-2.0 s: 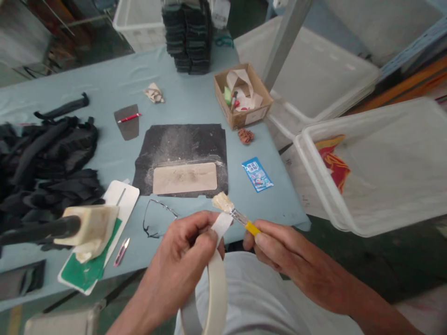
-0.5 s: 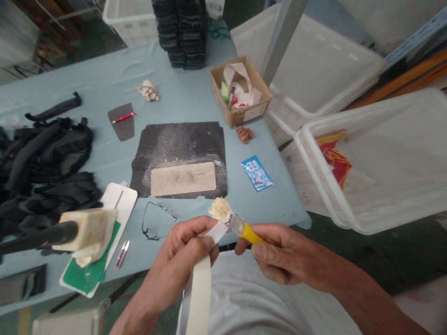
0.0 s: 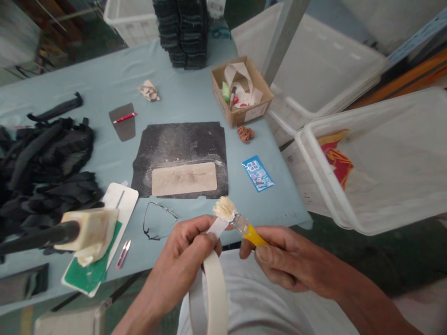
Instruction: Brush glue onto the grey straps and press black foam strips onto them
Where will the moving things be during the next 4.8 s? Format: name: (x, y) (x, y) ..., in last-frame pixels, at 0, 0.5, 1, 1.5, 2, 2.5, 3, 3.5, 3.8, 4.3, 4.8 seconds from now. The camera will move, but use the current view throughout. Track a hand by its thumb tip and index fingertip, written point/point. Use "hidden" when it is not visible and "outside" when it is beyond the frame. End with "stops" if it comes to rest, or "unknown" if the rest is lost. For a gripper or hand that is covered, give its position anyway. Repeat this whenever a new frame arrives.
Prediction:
white tape roll: (210, 296) (213, 297) (218, 304) (219, 316) (209, 332) (221, 327) (229, 280) (227, 251) (225, 269) (231, 275) (234, 266)
yellow-handled glue brush: (251, 234) (249, 234) (257, 236) (254, 250) (257, 261) (258, 256) (260, 243) (251, 239) (256, 259) (263, 271) (260, 261)
left hand: (220, 232)/(224, 248) (223, 233)/(222, 252) (232, 241)/(238, 244) (233, 253)/(230, 269) (229, 268)/(233, 273) (235, 263)/(233, 279) (240, 259)/(231, 265) (242, 239)/(236, 228) (243, 265)/(242, 241) (245, 271)/(255, 265) (237, 261)/(242, 265)
right hand: (256, 249)/(243, 259) (248, 246)/(239, 257) (262, 246)/(252, 260) (257, 260)/(247, 272) (264, 272)/(254, 287) (251, 270)/(246, 280) (260, 247)/(252, 247) (267, 241)/(247, 220) (239, 272)/(258, 286) (244, 239)/(229, 278) (246, 232)/(253, 269)

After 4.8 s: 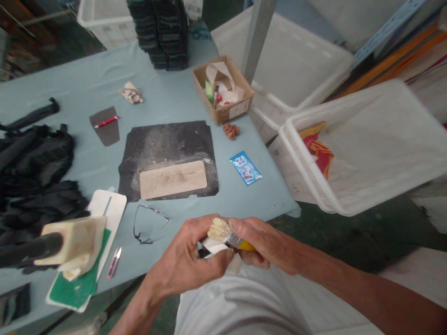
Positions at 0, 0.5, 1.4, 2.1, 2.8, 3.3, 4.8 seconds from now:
white tape roll: (221, 253) (217, 246) (201, 252) (217, 256) (197, 270) (186, 285) (204, 271)
yellow-handled glue brush: (244, 245) (247, 235) (242, 235) (240, 234) (232, 241) (231, 257) (232, 252)
left hand: (223, 249)/(228, 252) (223, 236)/(223, 236) (217, 238)/(218, 235) (226, 243)/(231, 244) (212, 248)/(214, 245) (207, 261)/(208, 259) (223, 231)/(215, 248)
right hand: (228, 219)/(239, 255) (232, 205)/(239, 244) (238, 203)/(240, 239) (241, 209)/(228, 234) (230, 221)/(222, 244) (229, 236)/(220, 256) (226, 239)/(229, 257)

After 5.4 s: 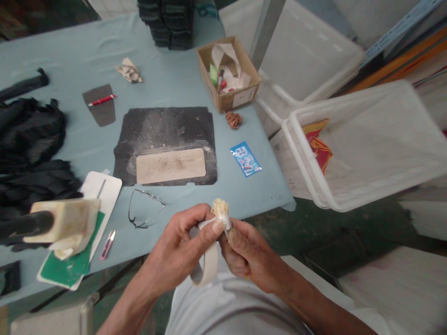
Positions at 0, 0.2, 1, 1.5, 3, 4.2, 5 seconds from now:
white tape roll: (205, 255) (201, 262) (205, 259) (201, 256) (203, 236) (205, 223) (203, 227)
yellow-handled glue brush: (230, 238) (232, 241) (227, 239) (228, 234) (228, 227) (227, 212) (226, 219)
left hand: (226, 221)/(221, 240) (223, 227)/(222, 245) (219, 225)/(207, 252) (217, 223)/(209, 247) (216, 215)/(208, 228) (218, 200)/(209, 217) (221, 219)/(215, 219)
right hand: (229, 229)/(226, 244) (224, 237)/(223, 248) (221, 233)/(220, 242) (217, 232)/(226, 240) (230, 219)/(228, 250) (226, 213)/(233, 233) (225, 221)/(228, 245)

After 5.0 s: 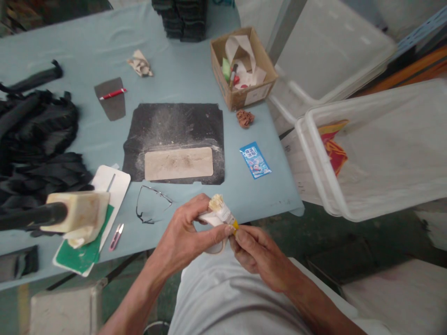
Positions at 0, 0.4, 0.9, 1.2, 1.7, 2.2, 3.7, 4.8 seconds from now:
white tape roll: (212, 234) (208, 239) (203, 246) (202, 250) (210, 250) (217, 244) (202, 253) (225, 232)
yellow-handled glue brush: (235, 226) (237, 224) (236, 225) (236, 222) (239, 223) (239, 222) (243, 237) (240, 215)
left hand: (231, 226)/(225, 226) (216, 226)/(225, 223) (221, 221)/(216, 236) (220, 227)/(215, 236) (226, 224)/(220, 237) (237, 206)/(221, 229) (225, 236)/(226, 237) (230, 209)/(227, 220)
right hand: (235, 229)/(236, 252) (240, 222)/(241, 246) (240, 223)/(240, 247) (236, 222)/(238, 244) (235, 224)/(237, 243) (245, 223)/(237, 222) (244, 227)/(250, 259) (236, 214)/(237, 225)

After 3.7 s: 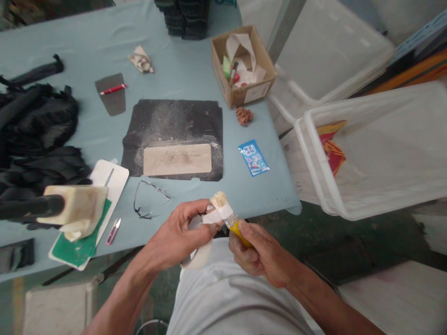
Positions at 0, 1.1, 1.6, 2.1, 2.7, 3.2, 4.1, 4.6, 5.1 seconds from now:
white tape roll: (197, 243) (221, 224) (219, 226) (226, 230) (228, 232) (228, 230) (225, 230) (229, 226) (232, 222)
yellow-handled glue brush: (237, 229) (237, 210) (243, 216) (250, 223) (252, 218) (256, 219) (249, 215) (250, 210) (253, 209)
left hand: (219, 227)/(221, 229) (226, 202)/(223, 213) (236, 204)/(234, 212) (247, 216)/(237, 221) (243, 210)/(238, 222) (239, 203)/(234, 223) (237, 201)/(238, 220) (236, 200)/(231, 220) (235, 199)/(231, 218)
right hand: (238, 218)/(244, 251) (233, 208)/(233, 220) (235, 215)/(236, 219) (244, 202)/(236, 211) (248, 196)/(240, 211) (253, 194)/(243, 215) (242, 193)/(231, 204) (240, 195)/(236, 201) (239, 195)/(233, 204)

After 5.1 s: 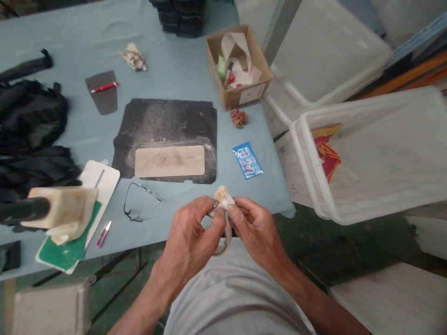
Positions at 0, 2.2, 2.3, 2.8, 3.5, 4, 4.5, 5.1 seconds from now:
white tape roll: (217, 232) hidden (216, 204) (215, 204) (228, 204) (230, 200) (224, 194) (230, 169)
yellow-handled glue brush: (240, 218) (245, 191) (245, 193) (242, 192) (250, 185) (261, 176) (252, 176) (266, 184)
right hand: (226, 203)/(222, 211) (230, 181)/(227, 188) (231, 183)/(226, 189) (229, 182)/(227, 189) (250, 164)/(235, 173) (262, 146)/(250, 179) (251, 143)/(245, 175) (243, 167)/(238, 187)

